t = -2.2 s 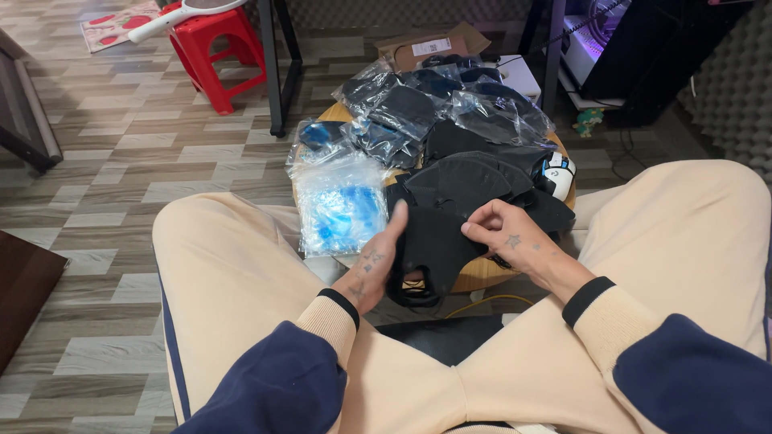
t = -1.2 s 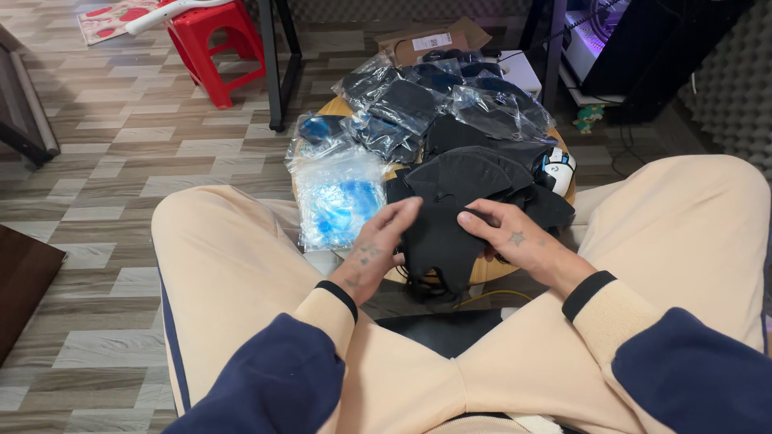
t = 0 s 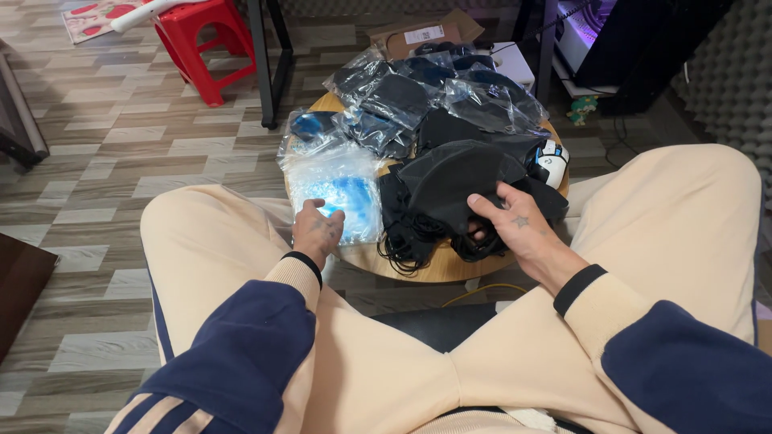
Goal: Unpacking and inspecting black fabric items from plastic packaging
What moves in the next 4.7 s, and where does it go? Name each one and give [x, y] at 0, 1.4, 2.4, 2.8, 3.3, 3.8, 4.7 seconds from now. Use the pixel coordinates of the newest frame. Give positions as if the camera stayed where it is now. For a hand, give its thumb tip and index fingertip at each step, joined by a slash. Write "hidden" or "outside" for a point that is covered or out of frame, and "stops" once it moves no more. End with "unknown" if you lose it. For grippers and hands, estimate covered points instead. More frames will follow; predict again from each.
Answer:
stack of black fabric masks: [449, 187] [453, 188] [455, 132] [432, 173] [417, 209] [427, 186] [444, 142]
clear plastic bag: [335, 197] [335, 193] [404, 200] [423, 191] [425, 203] [435, 185] [447, 129]
left hand: [337, 214]/[319, 206] [341, 178]/[341, 178] [407, 184]/[400, 172] [422, 175]/[410, 173] [451, 178]/[446, 141] [426, 167]/[416, 162] [404, 140]/[409, 146]
right hand: [467, 199]/[468, 192] [464, 201]/[464, 193] [465, 146]/[464, 137] [446, 184]/[449, 176] [445, 201]/[441, 193] [448, 189]/[449, 179] [456, 194]/[449, 195]

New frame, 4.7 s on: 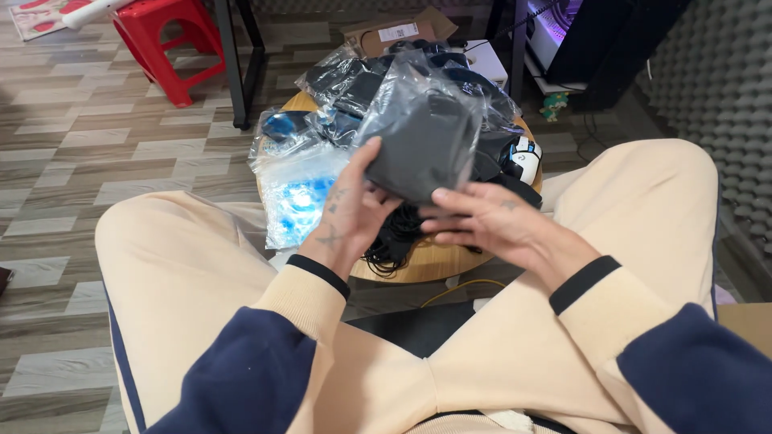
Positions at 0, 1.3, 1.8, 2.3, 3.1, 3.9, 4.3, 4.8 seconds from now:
left hand: [379, 141]/[385, 146] [425, 243]/[424, 244] [425, 244]/[425, 246] [422, 244]/[418, 245] [419, 246]/[413, 247] [390, 228]/[384, 245] [363, 208]/[356, 244] [369, 215]/[368, 241]

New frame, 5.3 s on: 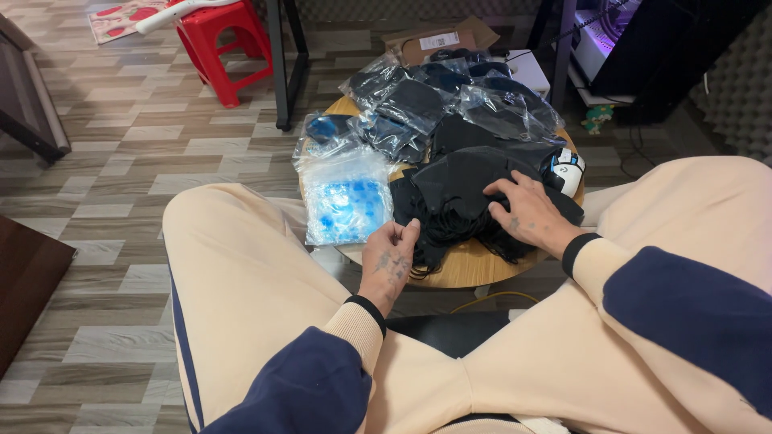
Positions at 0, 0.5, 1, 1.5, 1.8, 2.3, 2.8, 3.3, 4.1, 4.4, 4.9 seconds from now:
black fabric mask: [470, 178] [485, 188] [432, 242] [418, 246] [415, 244] [414, 244] [415, 243] [414, 244] [411, 236] hidden hidden
black fabric mask: hidden hidden [469, 177] [469, 177] [469, 177] [469, 177] [469, 177] [463, 177] [482, 215] [440, 241] [443, 249]
left hand: [414, 220]/[409, 246] [428, 216]/[423, 238] [426, 214]/[416, 220] [407, 224]/[389, 227] [403, 226]/[384, 223] [403, 226]/[386, 222] [402, 227]/[385, 223] [403, 230]/[387, 224] [401, 212]/[387, 218] [437, 218]/[429, 221] [429, 205]/[411, 225]
right hand: [494, 205]/[488, 193] [521, 179]/[516, 163] [475, 229]/[465, 219] [489, 231]/[481, 224] [483, 209]/[476, 201] [463, 209]/[457, 201] [463, 196]/[460, 193] [461, 194]/[462, 193] [496, 196]/[492, 191] [467, 233]/[468, 225] [468, 229]/[471, 221]

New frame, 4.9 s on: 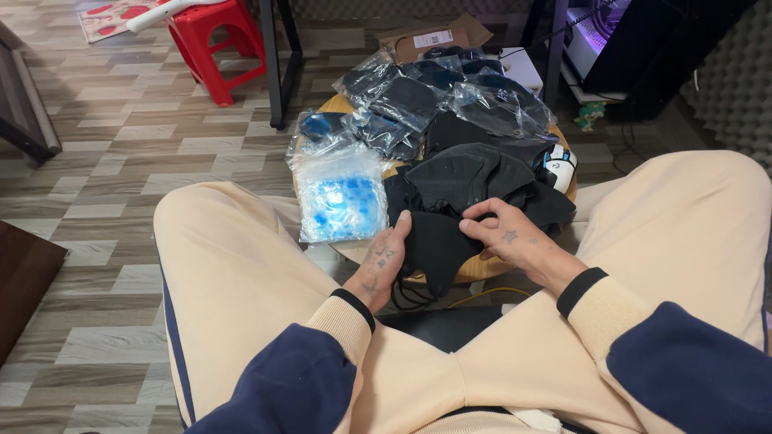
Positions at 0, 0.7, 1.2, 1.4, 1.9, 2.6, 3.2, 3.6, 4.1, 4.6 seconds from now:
black fabric mask: hidden hidden [424, 241] [413, 238] [403, 234] [404, 232] [398, 228] hidden hidden hidden
black fabric mask: [437, 245] [436, 239] [426, 241] [415, 238] [405, 233] [406, 232] [400, 228] hidden hidden hidden
black fabric mask: [461, 175] [461, 175] [461, 175] [461, 175] [461, 175] [463, 177] [488, 189] [437, 236] [443, 242] [437, 237]
left hand: [422, 200]/[405, 221] [400, 192]/[422, 193] [412, 212]/[397, 226] [393, 219]/[385, 230] [379, 219]/[372, 227] [382, 216]/[374, 223] [380, 210]/[372, 219] [425, 211]/[419, 224] [420, 201]/[408, 220] [396, 189]/[421, 183]
right hand: [461, 225]/[465, 217] [458, 222]/[448, 232] [461, 227]/[456, 226] [470, 229]/[463, 224] [460, 207]/[452, 187] [463, 209]/[462, 207] [521, 178]/[517, 167] [467, 225]/[468, 220] [470, 227]/[473, 219] [462, 222]/[453, 232]

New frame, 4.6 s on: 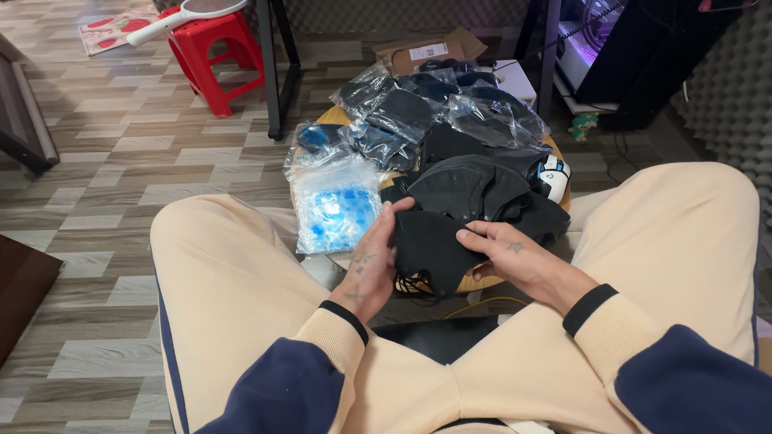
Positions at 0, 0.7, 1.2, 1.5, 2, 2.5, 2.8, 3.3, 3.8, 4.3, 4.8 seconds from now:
black fabric mask: [432, 247] [429, 254] [408, 249] [408, 250] [409, 249] [409, 240] hidden hidden hidden hidden hidden
black fabric mask: [462, 184] [462, 184] [462, 184] [457, 183] [453, 191] [466, 240] [432, 253] [435, 248] [434, 251] [439, 250] [419, 247]
left hand: [391, 201]/[415, 194] [424, 229]/[412, 241] [394, 230]/[384, 240] [395, 231]/[385, 240] [393, 226]/[381, 236] [397, 222]/[392, 232] [416, 223]/[425, 237] [404, 194]/[407, 218] [400, 202]/[423, 199] [401, 205]/[430, 205] [407, 225]/[393, 234]
right hand: [457, 232]/[448, 242] [457, 238]/[454, 239] [458, 217]/[457, 204] [460, 206]/[456, 197] [470, 184]/[470, 169] [493, 217]/[482, 212] [465, 237]/[467, 230] [468, 236]/[470, 230] [464, 233]/[454, 238] [465, 230]/[453, 237] [464, 240]/[458, 233]

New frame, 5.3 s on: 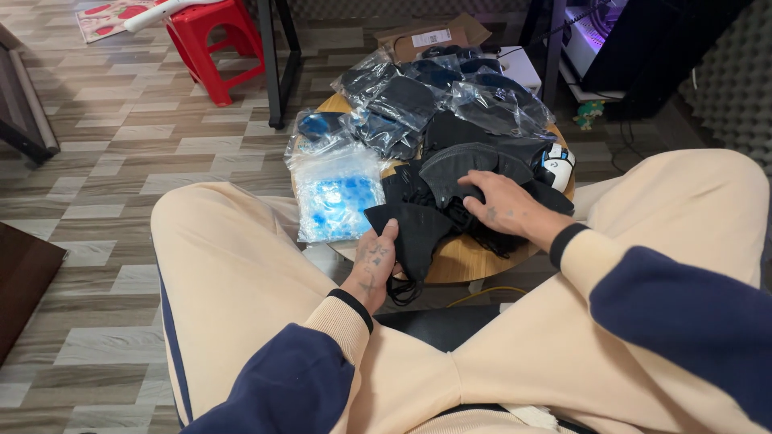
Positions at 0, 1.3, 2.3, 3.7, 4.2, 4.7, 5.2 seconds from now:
black fabric mask: [468, 172] [480, 187] [434, 238] [439, 236] [445, 241] [419, 238] [417, 237]
left hand: [398, 215]/[386, 223] [391, 212]/[378, 219] [414, 211]/[408, 211] [401, 188]/[425, 185] [445, 213]/[442, 222] [404, 211]/[393, 225] [402, 211]/[391, 223]
right hand: [465, 200]/[459, 182] [509, 178]/[504, 168] [467, 226]/[464, 218] [463, 218]/[455, 233] [461, 222]/[455, 228] [471, 213]/[469, 200] [471, 211]/[467, 193]

